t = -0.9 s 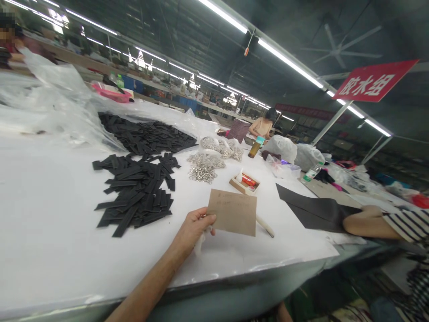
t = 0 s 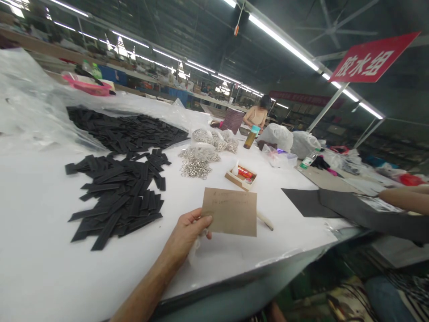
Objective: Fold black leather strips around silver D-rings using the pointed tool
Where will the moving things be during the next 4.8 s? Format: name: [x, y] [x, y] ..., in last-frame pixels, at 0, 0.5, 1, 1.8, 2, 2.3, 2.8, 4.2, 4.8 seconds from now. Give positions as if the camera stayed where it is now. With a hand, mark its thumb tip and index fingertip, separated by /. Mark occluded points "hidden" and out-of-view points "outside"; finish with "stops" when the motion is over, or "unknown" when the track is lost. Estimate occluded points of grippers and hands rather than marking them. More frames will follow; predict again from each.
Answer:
left hand: [214, 217]/[219, 213] [213, 217]/[216, 214] [215, 217]/[217, 214] [216, 217]/[218, 215] [216, 217]/[218, 216] [216, 215]/[217, 225] [216, 221]/[214, 233] [211, 212]/[212, 233] [212, 214]/[217, 215]

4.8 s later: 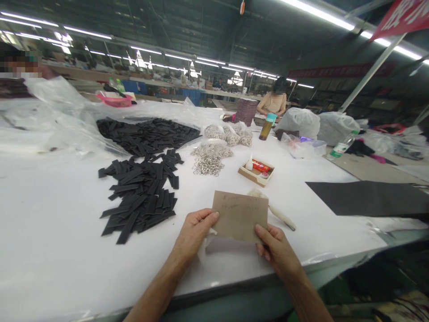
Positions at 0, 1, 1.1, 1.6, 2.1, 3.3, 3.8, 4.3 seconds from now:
brown cardboard card with writing: [240, 216] [238, 217] [237, 217] [234, 211] [207, 231] [169, 277] stops
white translucent scrap with writing: [204, 248] [199, 236] [198, 235] [175, 245] [160, 269] [159, 285] [145, 297] [148, 311]
left hand: [219, 213]/[226, 213] [204, 202]/[209, 209] [200, 201]/[204, 206] [172, 230]/[175, 214] [158, 256]/[159, 234] [158, 268]/[160, 260] [135, 300]/[150, 292] outside/[157, 293]
right hand: [255, 225]/[252, 237] [254, 226]/[255, 242] [254, 225]/[255, 242] [255, 218]/[259, 239] [231, 230]/[240, 243] [173, 286]/[162, 275] unknown

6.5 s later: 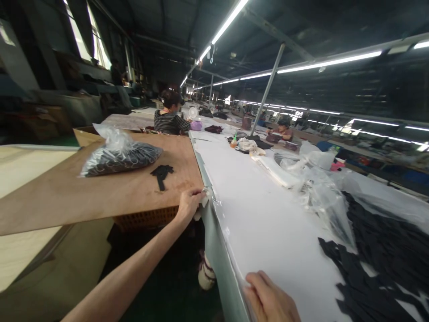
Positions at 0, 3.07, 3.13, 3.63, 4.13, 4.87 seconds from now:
left hand: [206, 193]/[206, 196] [269, 186]/[266, 186] [270, 186]/[266, 187] [275, 182]/[270, 184] [269, 182]/[264, 179] unknown
right hand: [248, 284]/[246, 289] [265, 245]/[262, 243] [265, 245]/[261, 243] [266, 242]/[263, 242] [266, 241]/[263, 241] outside/[305, 312]

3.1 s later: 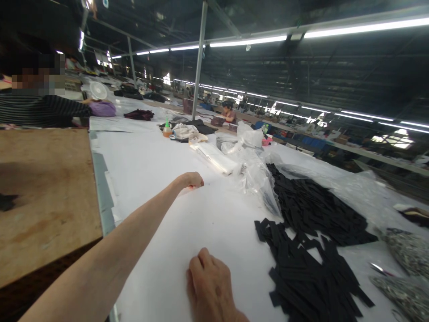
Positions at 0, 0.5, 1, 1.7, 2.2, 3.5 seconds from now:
left hand: [207, 183]/[205, 185] [213, 178]/[208, 180] [205, 179]/[200, 176] unknown
right hand: [198, 275]/[191, 279] [198, 272]/[191, 279] [198, 270]/[192, 276] outside unknown

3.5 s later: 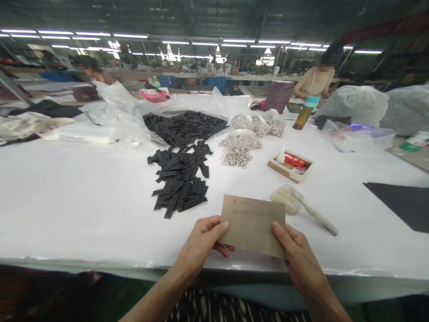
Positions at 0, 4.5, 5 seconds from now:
left hand: [233, 223]/[237, 228] outside outside

